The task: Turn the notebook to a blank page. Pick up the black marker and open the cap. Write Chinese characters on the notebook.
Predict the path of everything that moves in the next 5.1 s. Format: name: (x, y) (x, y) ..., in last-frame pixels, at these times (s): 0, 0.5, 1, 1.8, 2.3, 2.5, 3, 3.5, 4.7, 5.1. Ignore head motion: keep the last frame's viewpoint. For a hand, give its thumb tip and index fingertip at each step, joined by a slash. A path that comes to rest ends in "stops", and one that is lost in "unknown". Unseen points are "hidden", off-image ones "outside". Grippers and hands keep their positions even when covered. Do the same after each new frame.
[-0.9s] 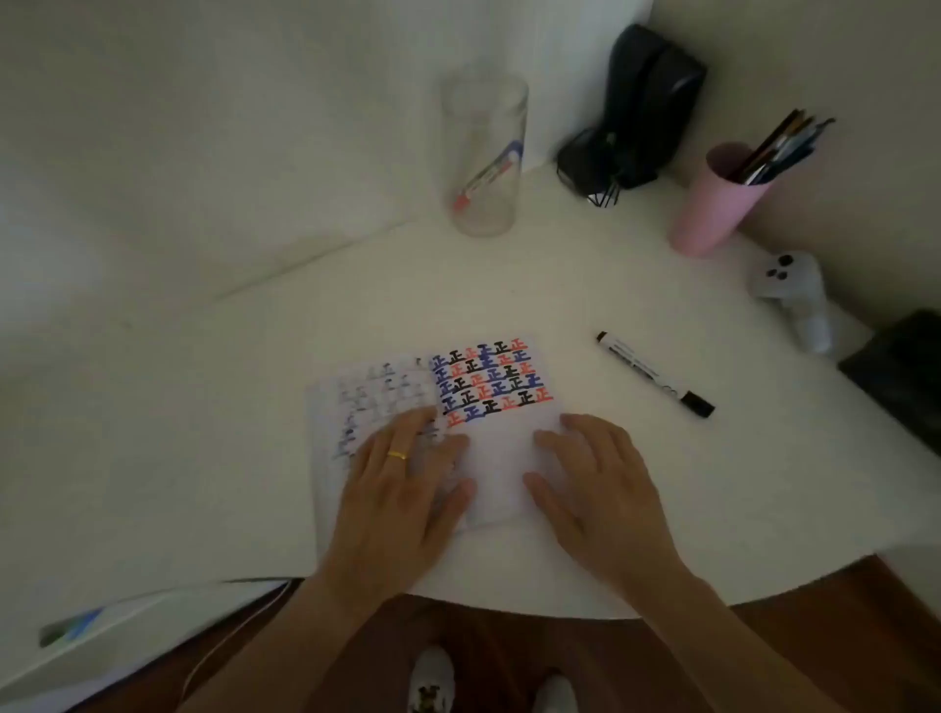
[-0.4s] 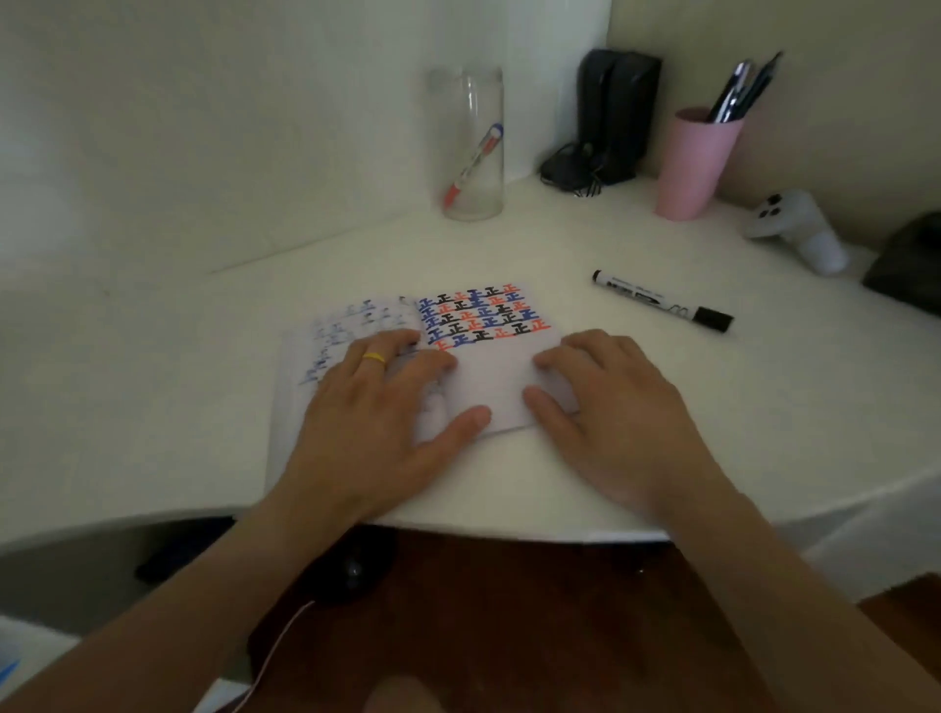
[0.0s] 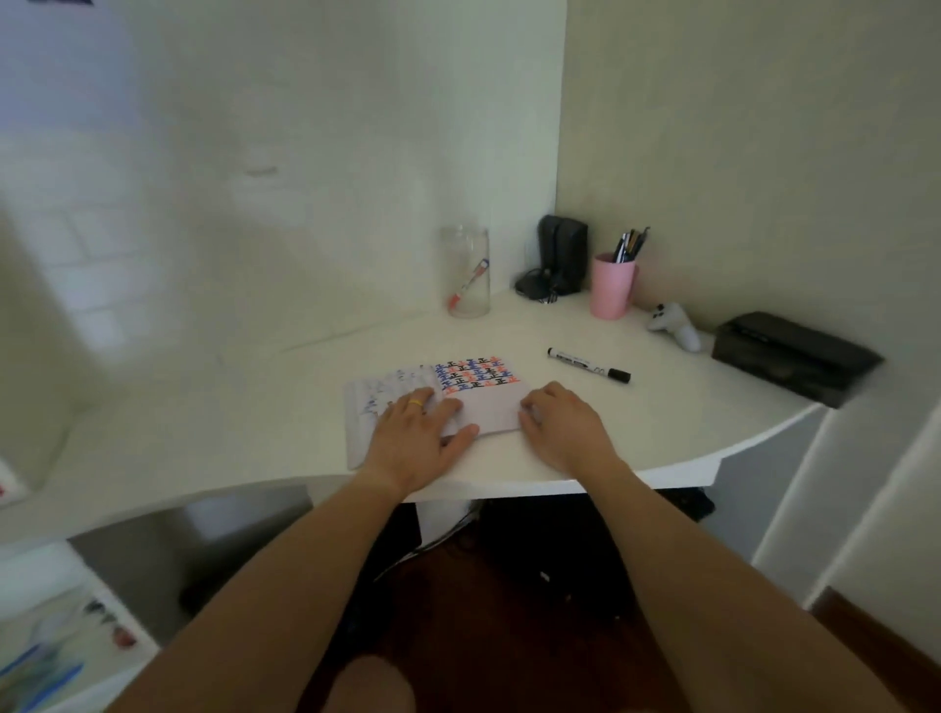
white marker with black ends: (587, 366) (587, 366) (556, 358) (489, 323) (484, 314) (485, 317) (506, 303) (494, 323) (498, 367) (500, 366)
black marker cap: (619, 376) (619, 376) (551, 364) (454, 347) (459, 348) (448, 340) (418, 319) (430, 354) (438, 379) (436, 379)
left hand: (474, 427)/(455, 407) (473, 429)/(462, 404) (476, 416)/(464, 398) (454, 335)/(450, 334) (451, 319)/(440, 347) (443, 314)/(448, 355) (417, 303)/(405, 332) (430, 341)/(441, 345) (438, 378)/(446, 379) (438, 379)/(446, 378)
right hand: (524, 411)/(527, 407) (542, 390)/(537, 375) (567, 359)/(555, 346) (467, 320)/(462, 326) (463, 310)/(460, 330) (464, 311)/(459, 330) (488, 296)/(477, 307) (461, 330)/(464, 339) (465, 380)/(461, 378) (467, 380)/(464, 379)

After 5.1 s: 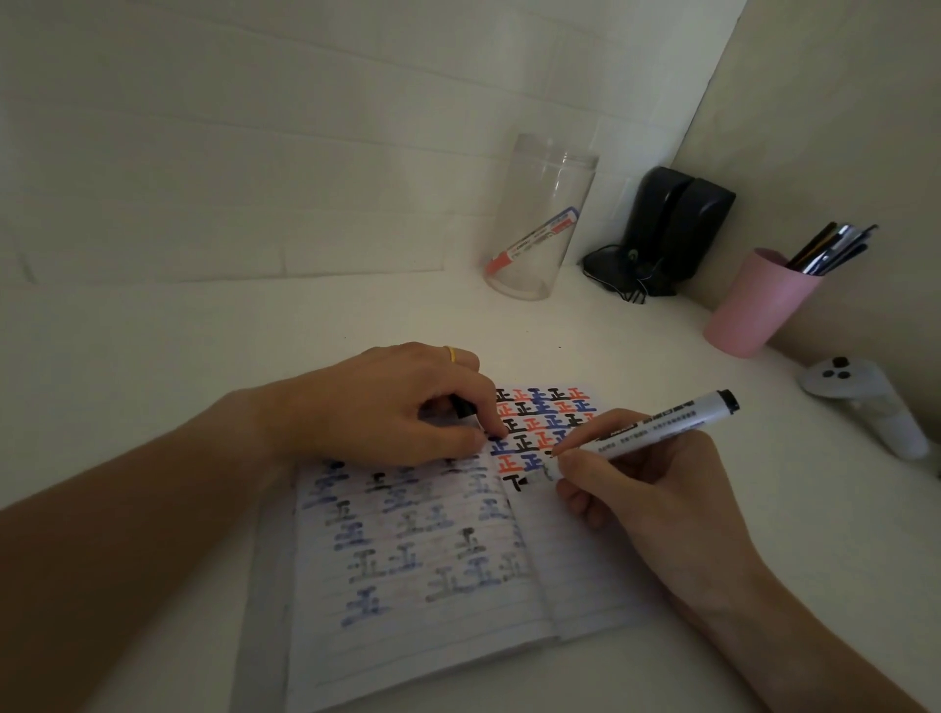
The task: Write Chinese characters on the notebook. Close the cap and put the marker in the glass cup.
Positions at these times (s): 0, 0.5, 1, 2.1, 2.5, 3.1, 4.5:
white marker with black ends: (625, 440) (618, 445) (621, 445) (644, 337) (603, 346) (588, 358) (588, 168)
black marker cap: (462, 404) (462, 405) (460, 404) (467, 329) (484, 335) (503, 341) (639, 86)
left hand: (492, 438)/(504, 437) (492, 437)/(503, 437) (489, 438)/(504, 437) (475, 342)/(477, 316) (489, 356)/(496, 324) (504, 314)/(465, 373) (456, 309)/(439, 322)
right hand: (559, 462)/(560, 465) (548, 464)/(551, 463) (556, 467)/(554, 468) (638, 329)/(623, 319) (612, 342)/(588, 335) (598, 363)/(565, 346) (596, 158)/(644, 80)

